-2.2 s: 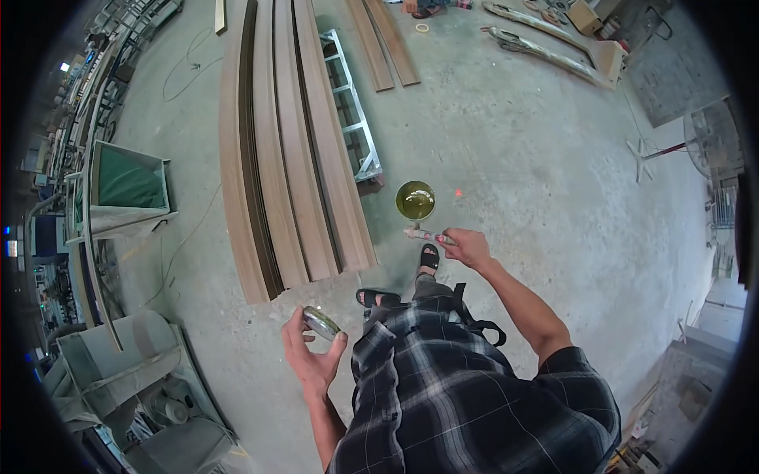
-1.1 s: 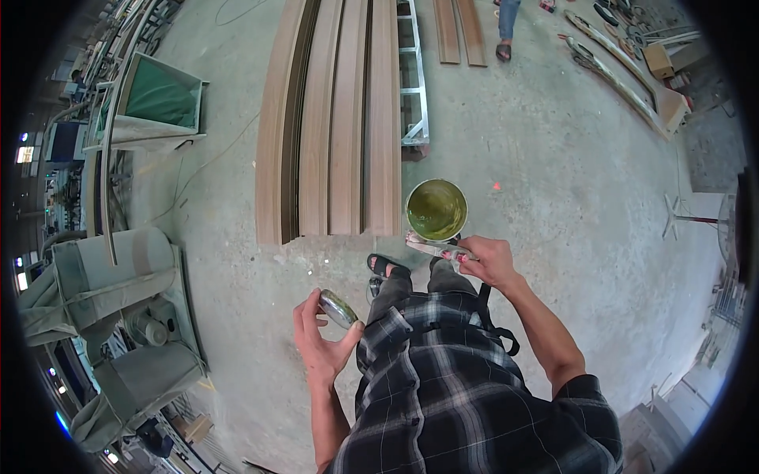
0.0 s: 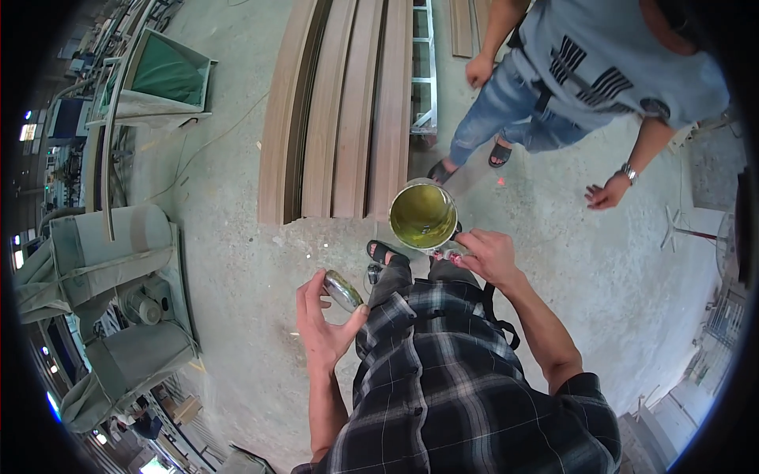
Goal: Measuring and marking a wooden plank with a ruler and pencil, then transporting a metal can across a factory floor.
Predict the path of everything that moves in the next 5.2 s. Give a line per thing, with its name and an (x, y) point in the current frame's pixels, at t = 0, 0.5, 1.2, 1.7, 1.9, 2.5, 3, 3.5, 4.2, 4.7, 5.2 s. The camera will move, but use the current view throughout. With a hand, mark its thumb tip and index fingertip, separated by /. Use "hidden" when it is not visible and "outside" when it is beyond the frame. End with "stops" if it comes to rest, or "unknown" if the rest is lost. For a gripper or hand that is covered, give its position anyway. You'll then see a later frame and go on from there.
metal can with handle: (423, 217) (430, 207) (443, 160) (447, 165) (437, 156) (407, 128) (329, 135) (367, 110) (360, 134) (357, 207) (365, 216)
round metal lid: (343, 292) (345, 292) (336, 286) (342, 283) (341, 277) (333, 280) (323, 286) (324, 295) (323, 281) (340, 241) (377, 260)
small brush with red-marked handle: (445, 254) (442, 245) (432, 212) (438, 210) (434, 206) (415, 182) (346, 192) (372, 161) (379, 181) (393, 239) (390, 247)
left hand: (362, 310)/(320, 270) (366, 306)/(322, 272) (359, 298)/(313, 267) (365, 291)/(321, 264) (367, 288)/(321, 261) (358, 289)/(313, 261) (348, 295)/(302, 270) (350, 302)/(302, 278) (344, 292)/(295, 261) (365, 257)/(326, 204) (392, 277)/(382, 229)
right hand: (455, 264)/(460, 242) (456, 257)/(456, 235) (443, 227)/(446, 218) (450, 224)/(451, 213) (449, 221)/(451, 211) (426, 199)/(426, 203) (383, 233)/(366, 208) (404, 157)/(387, 175) (404, 165)/(396, 180) (410, 214)/(408, 227) (409, 257)/(420, 247)

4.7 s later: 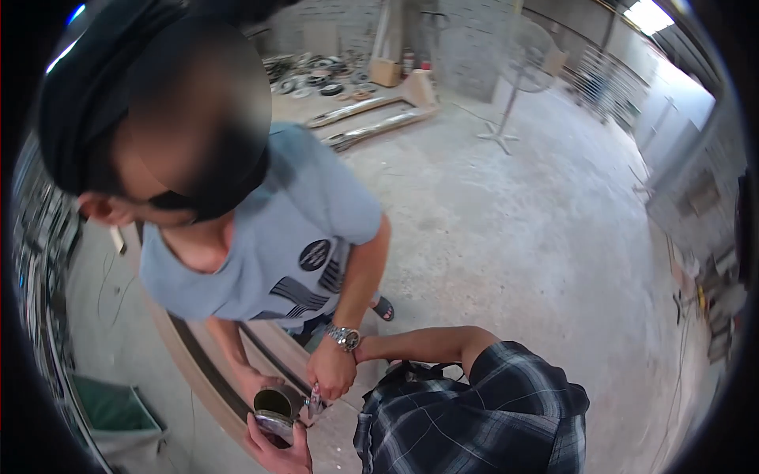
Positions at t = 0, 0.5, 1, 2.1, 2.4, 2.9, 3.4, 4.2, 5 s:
metal can with handle: (279, 406) (296, 408) (309, 399) (366, 370) (347, 371) (311, 401) (295, 432) outside outside
round metal lid: (275, 425) (293, 417) (308, 409) (350, 383) (329, 387) (294, 429) outside outside outside
small brush with red-marked handle: (314, 403) (329, 408) (353, 401) (381, 379) (388, 373) (356, 375) (320, 385) (320, 445) (339, 443)
left hand: (296, 422)/(250, 415) (315, 418)/(274, 402) (325, 419)/(282, 389) (368, 394)/(332, 361) (352, 391)/(309, 368) (320, 427)/(270, 418) (313, 462)/outside outside outside
right hand: (307, 384)/(312, 390) (345, 401)/(344, 391) (369, 394)/(364, 387) (413, 373)/(404, 367) (394, 374)/(385, 368) (358, 380)/(352, 374) (261, 356)/(263, 358) (324, 444)/(316, 446) (338, 434)/(329, 438)

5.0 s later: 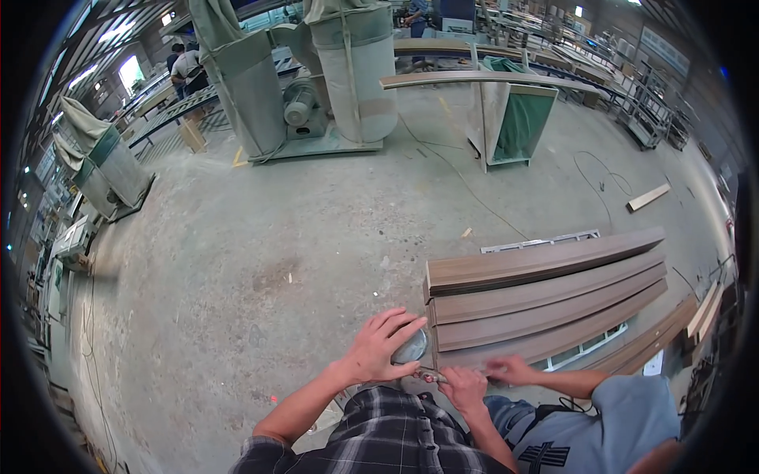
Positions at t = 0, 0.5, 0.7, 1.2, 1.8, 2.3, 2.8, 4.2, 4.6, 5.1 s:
metal can with handle: (408, 347) (406, 352) (415, 351) (405, 340) (357, 247) (282, 214) (244, 223) (157, 221) (150, 200) (153, 162)
round metal lid: (408, 345) (407, 350) (412, 351) (388, 332) (335, 232) (268, 207) (231, 213) (148, 212) (143, 192) (147, 153)
small brush with red-marked handle: (431, 377) (426, 382) (434, 381) (440, 371) (396, 265) (314, 222) (271, 215) (180, 221) (166, 203) (166, 169)
left hand: (416, 365)/(422, 318) (410, 373)/(424, 330) (420, 372)/(423, 327) (406, 353)/(391, 308) (342, 252)/(336, 214) (281, 214)/(261, 199) (247, 213)/(221, 208) (154, 215)/(146, 207) (147, 196)/(141, 187) (148, 157)/(149, 146)
right hand: (438, 384)/(443, 375) (436, 386)/(442, 379) (450, 375)/(448, 365) (468, 359)/(461, 353) (398, 268)/(390, 256) (323, 218)/(311, 213) (278, 205)/(266, 206) (184, 216)/(181, 215) (172, 197)/(170, 195) (169, 168)/(168, 165)

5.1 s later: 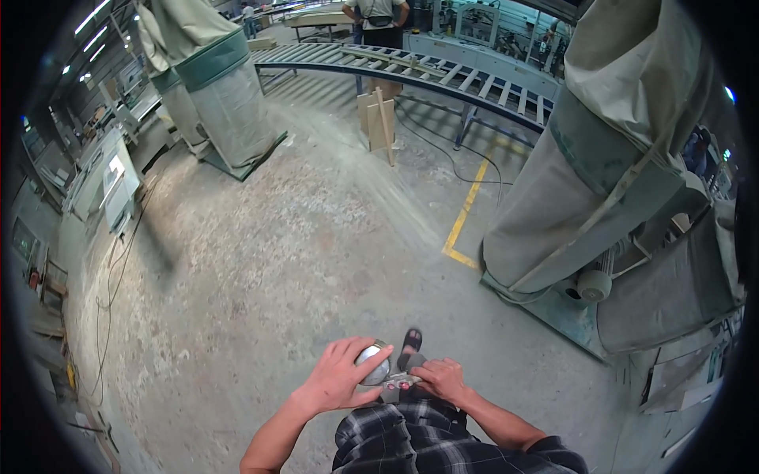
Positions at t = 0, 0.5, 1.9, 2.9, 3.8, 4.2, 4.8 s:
metal can with handle: (374, 364) (396, 205) (434, 94) (452, 113) (475, 112) (465, 93) (457, 98)
round metal lid: (372, 364) (396, 182) (438, 82) (453, 113) (479, 112) (467, 93) (459, 97)
small brush with red-marked handle: (402, 380) (417, 236) (436, 114) (442, 114) (459, 116) (455, 100) (454, 106)
left hand: (379, 387)/(390, 347) (402, 200)/(412, 168) (433, 88)/(448, 80) (453, 78)/(464, 73) (409, 71)/(420, 79) (388, 69)/(400, 73) (376, 131)/(371, 144)
right hand: (415, 385)/(413, 374) (427, 241)/(425, 229) (439, 116)/(442, 119) (438, 112)/(443, 116) (457, 115)/(461, 120) (456, 99)/(461, 102) (457, 106)/(462, 108)

